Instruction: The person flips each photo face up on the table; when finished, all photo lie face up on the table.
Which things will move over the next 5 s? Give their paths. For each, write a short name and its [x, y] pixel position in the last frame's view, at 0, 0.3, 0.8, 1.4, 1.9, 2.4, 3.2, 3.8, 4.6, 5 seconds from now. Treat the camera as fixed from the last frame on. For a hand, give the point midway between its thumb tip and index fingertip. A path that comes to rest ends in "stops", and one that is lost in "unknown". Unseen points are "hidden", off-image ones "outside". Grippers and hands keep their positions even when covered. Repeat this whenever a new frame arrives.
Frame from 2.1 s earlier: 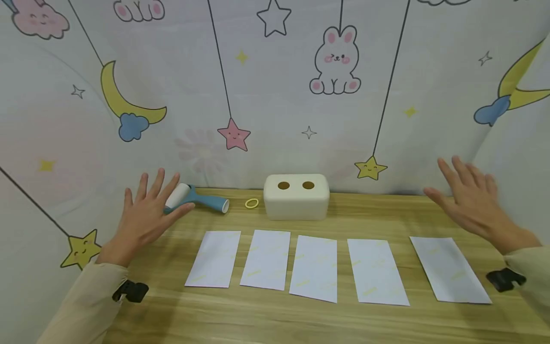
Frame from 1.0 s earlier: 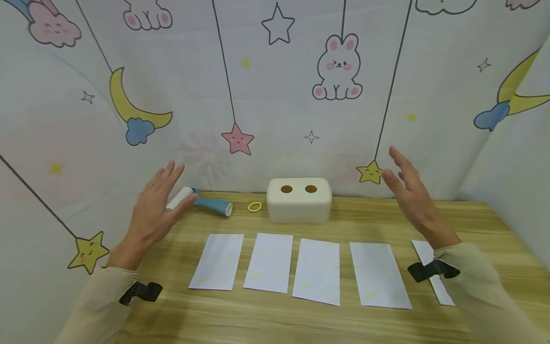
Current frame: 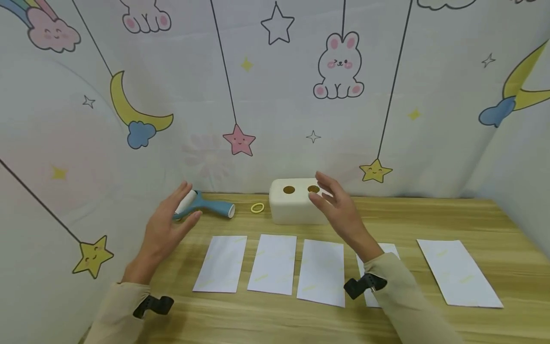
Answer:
left hand: [193, 198] [198, 207] [203, 220] [212, 240] [216, 266] [220, 271] [216, 270] [220, 257] [227, 250] [228, 252]
right hand: [309, 184] [289, 197] [262, 214] [244, 232] [242, 246] [243, 251] [237, 255] [236, 257] [230, 254] [228, 255]

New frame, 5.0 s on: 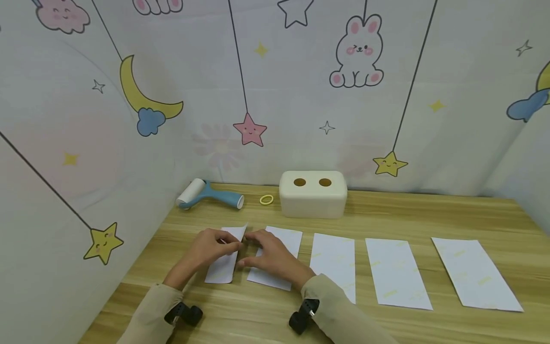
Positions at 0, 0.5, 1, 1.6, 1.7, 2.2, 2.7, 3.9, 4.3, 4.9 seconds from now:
blue group photo: [226, 256] [228, 249] [228, 239] [229, 233] [229, 231] [231, 230] [231, 238] [225, 246] stops
left hand: [237, 244] [231, 235] [225, 226] [217, 217] [216, 216] [213, 218] [212, 226] [212, 241] [212, 241] [219, 231]
right hand: [238, 247] [239, 242] [238, 241] [241, 234] [241, 232] [244, 230] [243, 235] [237, 245] [237, 248] [247, 240]

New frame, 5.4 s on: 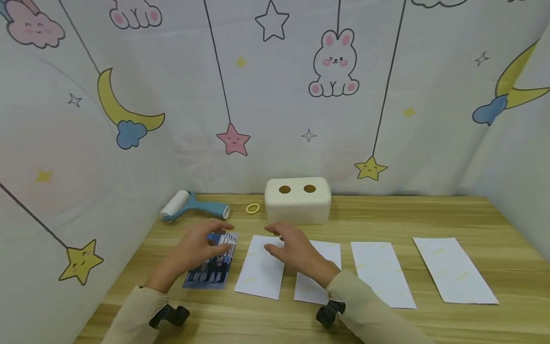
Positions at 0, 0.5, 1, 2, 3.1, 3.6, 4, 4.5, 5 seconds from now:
left hand: [228, 236] [248, 242] [256, 252] [258, 271] [258, 272] [256, 275] [260, 261] [263, 252] [266, 253]
right hand: [261, 236] [279, 235] [285, 239] [282, 251] [280, 254] [283, 246] [278, 249] [269, 252] [267, 252]

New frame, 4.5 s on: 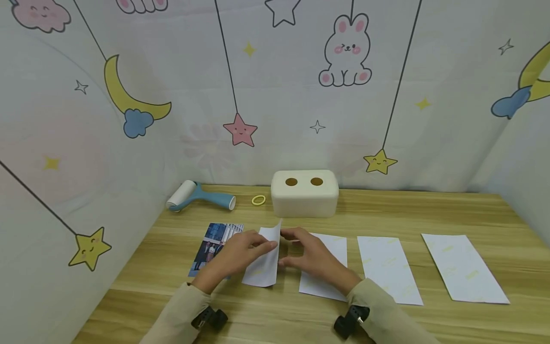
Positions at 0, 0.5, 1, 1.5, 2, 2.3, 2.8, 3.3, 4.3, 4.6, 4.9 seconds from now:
red autumn forest photo: [265, 256] [262, 259] [265, 244] [266, 237] [271, 234] [270, 238] [270, 246] [270, 250] stops
left hand: [269, 245] [271, 246] [261, 230] [253, 221] [248, 218] [248, 225] [250, 233] [251, 238] [252, 243] stops
right hand: [275, 245] [273, 245] [271, 245] [274, 237] [282, 227] [282, 230] [281, 236] [280, 242] stops

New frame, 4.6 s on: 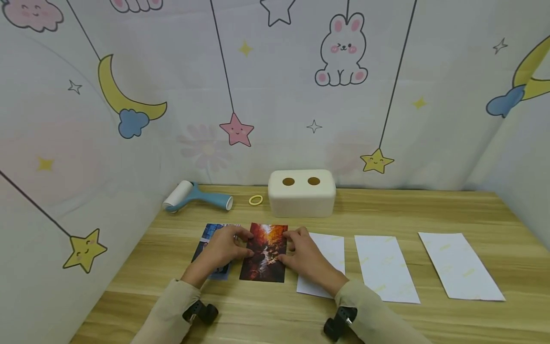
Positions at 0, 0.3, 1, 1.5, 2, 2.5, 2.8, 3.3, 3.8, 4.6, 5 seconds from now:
left hand: [249, 245] [250, 245] [276, 240] [300, 253] [316, 269] [315, 275] [316, 274] [316, 275] [315, 274] [315, 278] [313, 272]
right hand: [276, 244] [276, 243] [298, 230] [324, 229] [335, 234] [336, 240] [335, 242] [334, 242] [338, 252] [337, 249] [337, 247]

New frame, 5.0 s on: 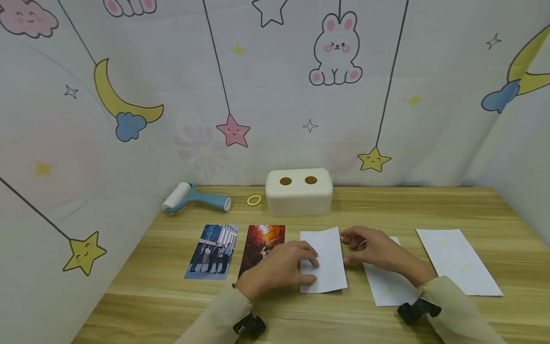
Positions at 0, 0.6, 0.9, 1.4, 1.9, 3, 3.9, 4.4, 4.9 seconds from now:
family portrait photo: [323, 261] [321, 259] [317, 261] [314, 261] [315, 258] [320, 237] [322, 242] [320, 248] [320, 250]
left hand: [311, 271] [315, 251] [316, 246] [317, 246] [312, 244] [299, 223] [296, 230] [296, 236] [296, 240]
right hand: [335, 246] [328, 243] [324, 244] [319, 245] [317, 246] [328, 228] [331, 228] [328, 237] [328, 241]

